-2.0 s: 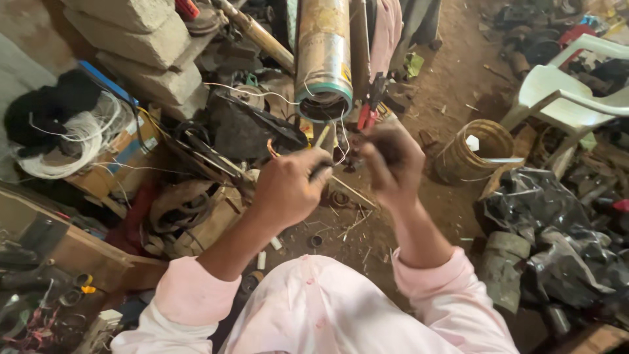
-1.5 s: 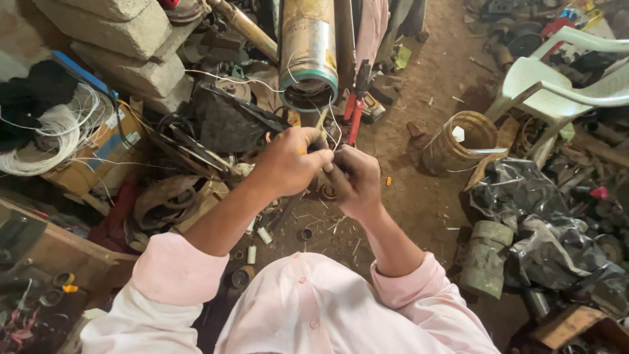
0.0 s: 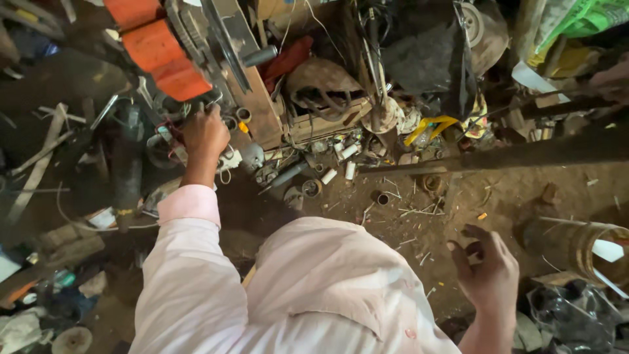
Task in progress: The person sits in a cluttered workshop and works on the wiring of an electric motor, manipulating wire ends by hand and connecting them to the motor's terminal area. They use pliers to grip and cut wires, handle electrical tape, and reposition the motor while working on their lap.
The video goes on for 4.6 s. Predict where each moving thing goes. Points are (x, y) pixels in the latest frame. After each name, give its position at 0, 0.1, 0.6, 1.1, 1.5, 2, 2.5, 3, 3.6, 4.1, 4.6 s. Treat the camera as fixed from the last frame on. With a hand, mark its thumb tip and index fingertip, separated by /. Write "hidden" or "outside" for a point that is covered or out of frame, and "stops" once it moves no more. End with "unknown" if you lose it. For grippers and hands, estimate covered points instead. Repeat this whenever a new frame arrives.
black electrical tape roll: (229, 124) (229, 124) (249, 134) (484, 266) (529, 291) (543, 320) (560, 318) (589, 333) (572, 346) outside outside
left hand: (222, 116)/(220, 102) (225, 113)/(223, 106) (242, 131)/(240, 119) (472, 258)/(490, 259) (536, 290)/(562, 283) (546, 317)/(566, 313) (559, 313)/(556, 304) (556, 346)/(604, 333) (615, 311)/(603, 300) outside outside
right hand: (453, 243)/(469, 229) (446, 246)/(460, 232) (433, 248)/(442, 234) (486, 277)/(499, 262) (531, 309)/(545, 296) (549, 327)/(573, 333) (597, 338)/(611, 346) (580, 340)/(597, 338) outside outside outside

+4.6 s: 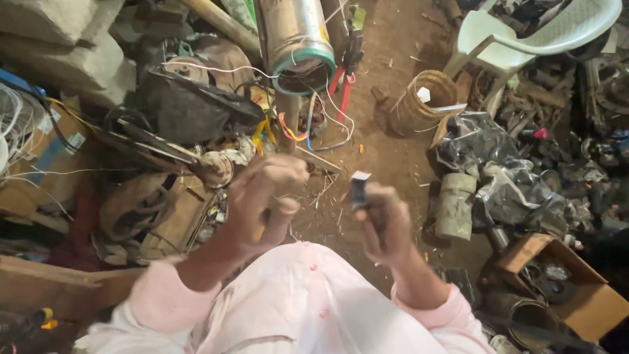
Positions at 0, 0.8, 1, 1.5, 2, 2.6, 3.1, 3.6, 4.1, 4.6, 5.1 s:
black electrical tape roll: (360, 190) (334, 136) (342, 127) (339, 169) (331, 149) (336, 151) (339, 128) (331, 134) (332, 139) (329, 156) (319, 152)
cable with red, yellow and blue leads: (309, 131) (305, 116) (299, 115) (305, 116) (304, 111) (306, 113) (306, 114) (306, 109) (306, 113) (305, 108) (302, 114)
pair of white motor wires: (340, 114) (327, 105) (325, 101) (344, 111) (346, 112) (346, 113) (338, 110) (336, 111) (337, 115) (330, 119) (334, 110)
left hand: (302, 187)/(303, 178) (303, 163)/(301, 155) (307, 150)/(301, 146) (318, 151)/(318, 143) (324, 151)/(334, 128) (322, 152)/(328, 144) (332, 144)/(316, 146) (326, 141)/(315, 137) (328, 159)/(314, 149) (322, 143)/(310, 137) (306, 173)/(306, 142)
right hand: (353, 210)/(357, 194) (333, 158)/(347, 145) (335, 143)/(348, 131) (344, 179)/(340, 172) (333, 160)/(332, 152) (341, 164)/(342, 158) (367, 167)/(370, 143) (334, 149)/(337, 143) (344, 162)/(342, 151) (331, 157)/(332, 152) (358, 151)/(336, 140)

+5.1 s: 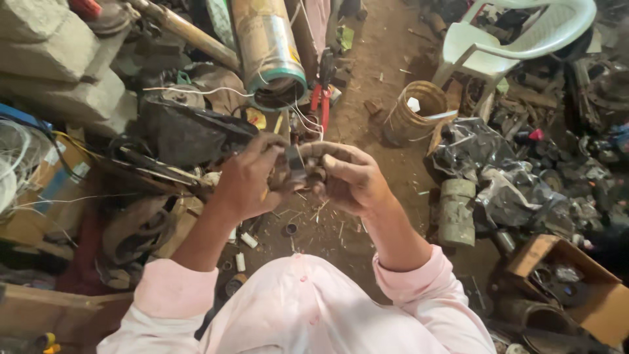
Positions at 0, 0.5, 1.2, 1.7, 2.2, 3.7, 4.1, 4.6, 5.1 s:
black electrical tape roll: (295, 162) (281, 131) (283, 133) (291, 140) (304, 159) (289, 126) (296, 138) (302, 138) (292, 143)
pair of white motor wires: (308, 123) (303, 114) (301, 111) (311, 120) (310, 123) (310, 117) (307, 116) (303, 114) (311, 117)
left hand: (285, 183)/(283, 154) (287, 143)/(277, 149) (290, 141)/(283, 143) (288, 151)/(280, 150) (291, 175)/(288, 156) (300, 137)/(291, 149) (290, 138)/(289, 128) (298, 163)/(285, 143) (290, 139)/(281, 140)
right hand: (330, 158)/(310, 150) (310, 157)/(298, 143) (315, 131)/(315, 126) (294, 155)/(295, 146) (330, 169)/(316, 159) (295, 148)/(292, 137) (298, 148)/(296, 139) (327, 147)/(313, 139) (296, 151)/(297, 138)

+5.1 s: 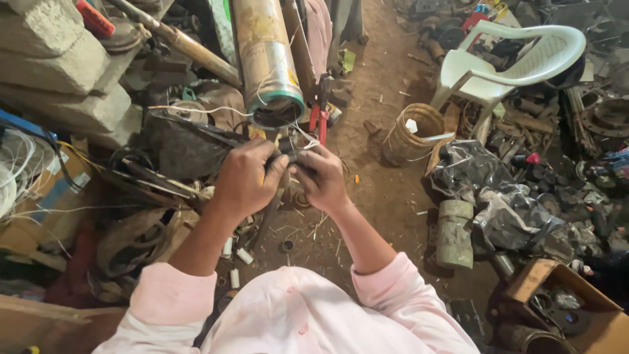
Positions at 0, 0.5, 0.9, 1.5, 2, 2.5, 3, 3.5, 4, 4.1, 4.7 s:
black electrical tape roll: (287, 161) (298, 160) (289, 165) (295, 176) (277, 159) (296, 178) (278, 159) (283, 162) (280, 161) (280, 166) (289, 153)
left hand: (285, 157)/(276, 158) (279, 179)/(282, 161) (285, 146)/(278, 162) (281, 161)/(280, 151) (277, 137)/(271, 149) (275, 167)/(275, 152) (275, 140)/(272, 158) (268, 150)/(267, 142) (272, 132)/(271, 138) (275, 139)/(271, 148) (282, 173)/(271, 162)
right hand: (291, 169)/(292, 157) (320, 161)/(308, 160) (289, 183)/(289, 170) (298, 189)/(298, 187) (288, 184)/(294, 158) (300, 179)/(298, 183) (282, 165)/(283, 155) (290, 169)/(293, 164) (284, 182)/(288, 155) (281, 167)/(283, 154) (306, 160)/(302, 154)

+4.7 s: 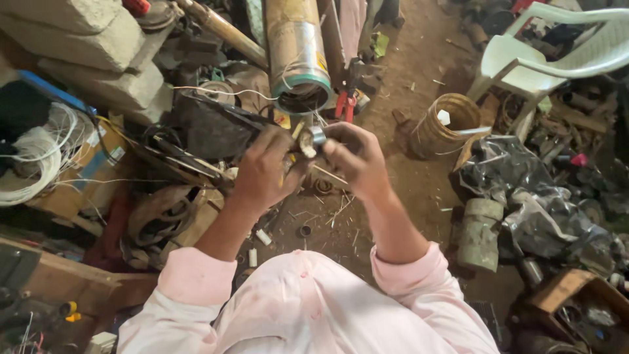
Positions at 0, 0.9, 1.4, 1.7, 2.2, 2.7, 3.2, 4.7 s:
black electrical tape roll: (313, 141) (312, 136) (307, 154) (318, 152) (324, 150) (356, 192) (358, 128) (358, 136)
cable with red, yellow and blue leads: (297, 131) (296, 130) (306, 127) (311, 120) (320, 121) (317, 117) (311, 124) (303, 132)
left hand: (304, 161)/(293, 150) (306, 161)/(291, 147) (311, 138)/(292, 126) (311, 129)/(304, 128) (318, 131)/(311, 133) (322, 127)/(315, 130) (312, 144)/(312, 130) (333, 147)/(332, 138)
right hand: (329, 149)/(325, 143) (333, 146)/(324, 137) (313, 152)/(313, 145) (321, 159)/(323, 157) (332, 149)/(319, 150) (376, 204)/(345, 193) (370, 103)/(347, 118) (375, 110)/(346, 119)

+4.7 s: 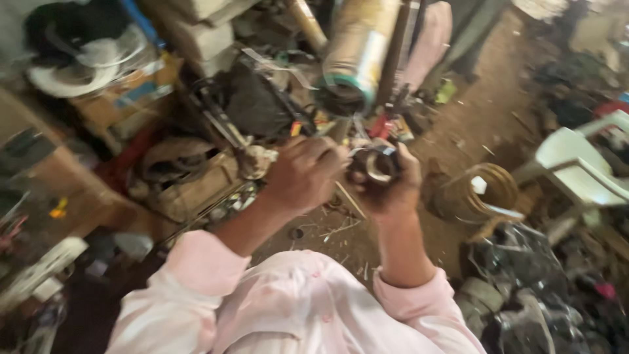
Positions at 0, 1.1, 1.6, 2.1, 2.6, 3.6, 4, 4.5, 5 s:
cable with red, yellow and blue leads: (322, 134) (269, 125) (269, 125) (280, 135) (268, 133) (290, 152) (271, 136) (274, 146) (267, 141)
pair of white motor wires: (358, 128) hidden (364, 146) (362, 142) (350, 136) (358, 143) stops
single white motor wire: hidden hidden (381, 64) (381, 64) (381, 64) (381, 64) (381, 64) (381, 64) (318, 150)
left hand: (348, 162)/(349, 152) (68, 183)/(56, 174) (191, 176)/(188, 155) (308, 135)/(310, 140) (290, 176)/(288, 172) (279, 149)/(280, 145) (283, 199)/(292, 180) (289, 205)/(301, 189) (288, 191)/(302, 181)
right hand: (406, 146)/(374, 142) (214, 213)/(220, 188) (292, 210)/(303, 197) (288, 184)/(287, 176) (296, 177)/(299, 168) (331, 213)/(332, 211) (312, 203)/(316, 200) (373, 102)/(409, 64) (348, 188)/(353, 187)

